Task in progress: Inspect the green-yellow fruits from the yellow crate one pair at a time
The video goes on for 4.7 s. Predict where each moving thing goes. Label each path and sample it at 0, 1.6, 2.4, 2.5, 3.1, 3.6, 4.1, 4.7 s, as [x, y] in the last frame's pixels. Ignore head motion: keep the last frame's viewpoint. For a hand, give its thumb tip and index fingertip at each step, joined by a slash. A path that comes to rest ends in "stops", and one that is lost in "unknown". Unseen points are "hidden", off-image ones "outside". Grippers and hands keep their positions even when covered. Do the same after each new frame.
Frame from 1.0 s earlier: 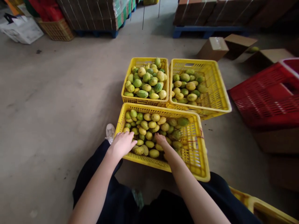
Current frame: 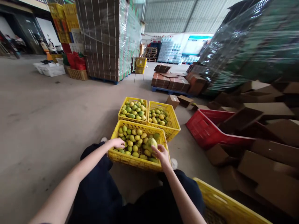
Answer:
large ridged yellow-green fruit: [152, 144] [156, 132] [162, 132] [162, 133] [152, 134] [153, 138] [152, 140] [155, 142]
small green-yellow fruit: hidden hidden hidden [138, 142] [137, 132] [139, 136] [137, 140] [138, 137]
right hand: [152, 145]/[156, 146] [156, 127]/[156, 128] [163, 128]/[162, 129] [164, 128]/[163, 129] [154, 127]/[152, 128] [154, 132]/[152, 133] [154, 134]/[151, 135] [157, 135]/[154, 136]

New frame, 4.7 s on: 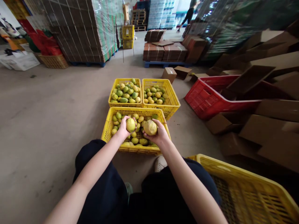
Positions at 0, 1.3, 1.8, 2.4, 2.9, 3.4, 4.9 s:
large ridged yellow-green fruit: [150, 128] [139, 126] [137, 125] [147, 125] [152, 126] [151, 124] [152, 122]
small green-yellow fruit: [130, 125] [124, 128] [122, 128] [131, 126] [135, 126] [135, 123] [133, 122]
left hand: [130, 117]/[133, 118] [125, 118]/[126, 121] [122, 120]/[126, 119] [130, 121]/[134, 119] [133, 122]/[138, 120] [132, 121]/[137, 118] [130, 118]/[135, 117]
right hand: [152, 120]/[148, 122] [140, 119]/[137, 121] [138, 118]/[134, 119] [150, 119]/[146, 120] [156, 120]/[151, 121] [155, 118]/[150, 118] [156, 117]/[150, 117]

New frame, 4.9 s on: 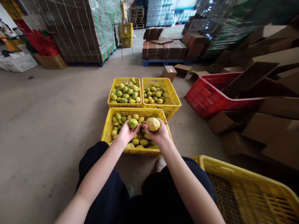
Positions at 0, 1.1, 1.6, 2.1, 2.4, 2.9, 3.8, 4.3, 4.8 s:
large ridged yellow-green fruit: [153, 124] [149, 124] [149, 123] [149, 134] [149, 136] [149, 121] stops
small green-yellow fruit: [133, 124] [129, 123] [129, 123] [128, 133] [128, 135] [129, 120] [132, 117] stops
left hand: [130, 120]/[135, 119] [127, 118]/[133, 116] [129, 114]/[132, 113] [128, 116]/[128, 125] [129, 117]/[128, 127] [127, 112]/[130, 113] [127, 113]/[132, 112] [129, 114]/[135, 112] [128, 114]/[136, 114]
right hand: [156, 118]/[151, 118] [151, 117]/[147, 119] [153, 113]/[146, 115] [150, 124]/[141, 128] [149, 125]/[142, 130] [151, 114]/[147, 114] [153, 115]/[147, 115] [151, 118]/[147, 114] [151, 119]/[147, 115]

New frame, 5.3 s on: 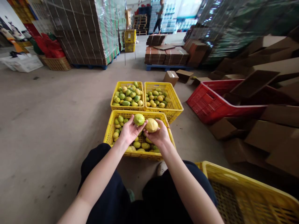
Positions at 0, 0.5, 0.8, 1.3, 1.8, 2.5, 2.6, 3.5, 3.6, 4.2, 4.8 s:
large ridged yellow-green fruit: [151, 125] [154, 124] [150, 124] [152, 125] [151, 125] [138, 120] [136, 120] [132, 123] [131, 122] [131, 123] [135, 124]
small green-yellow fruit: [139, 119] [133, 120] [136, 121] [136, 124] [131, 124] [134, 129] [133, 130] [152, 127] [151, 127] [153, 128] [150, 127]
left hand: [133, 116]/[140, 115] [131, 114]/[138, 116] [132, 116]/[139, 116] [136, 115]/[142, 118] [129, 115]/[133, 115] [133, 118]/[136, 119] [133, 118]/[136, 119] [124, 113]/[132, 115] [125, 114]/[131, 116] [126, 113]/[133, 114] [134, 114]/[136, 116]
right hand: [155, 119]/[150, 119] [156, 116]/[152, 118] [155, 118]/[150, 116] [154, 117]/[149, 116] [155, 116]/[151, 116] [127, 134]/[131, 123] [127, 135]/[131, 124] [154, 116]/[150, 120] [156, 117]/[149, 119] [154, 121]/[150, 121] [152, 119]/[147, 119]

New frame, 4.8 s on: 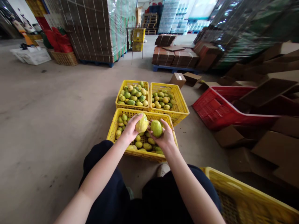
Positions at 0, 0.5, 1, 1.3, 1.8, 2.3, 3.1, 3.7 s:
large ridged yellow-green fruit: [142, 123] [145, 122] [144, 124] [137, 121] [136, 121] [136, 121] [137, 127] [160, 125]
small green-yellow fruit: [156, 128] [157, 128] [156, 129] [156, 128] [157, 129] [158, 127] [137, 119] [135, 119]
left hand: [142, 114]/[143, 115] [144, 120]/[145, 115] [141, 116]/[146, 115] [134, 113]/[138, 111] [133, 114]/[138, 110] [133, 116]/[139, 112] [135, 115]/[143, 116] [131, 112]/[138, 109]
right hand: [159, 120]/[153, 120] [159, 121]/[155, 120] [157, 121]/[155, 120] [156, 119]/[153, 121] [158, 120]/[152, 120] [160, 117]/[156, 118] [130, 132]/[135, 120] [169, 117]/[160, 117]

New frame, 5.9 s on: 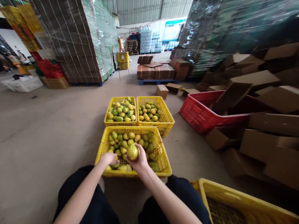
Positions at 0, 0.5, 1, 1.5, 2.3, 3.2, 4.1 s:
large ridged yellow-green fruit: [133, 152] [149, 117] [142, 113] stops
round green-yellow fruit: hidden hidden hidden hidden [121, 141] [106, 142] [109, 136]
dull green fruit: hidden hidden hidden hidden hidden [148, 148] [139, 139]
right hand: [135, 144]/[132, 146] [146, 118]/[145, 119] [147, 157]/[148, 158] [151, 143]/[151, 138] [143, 139]/[144, 131] [147, 153]/[146, 148] [141, 135]/[141, 133]

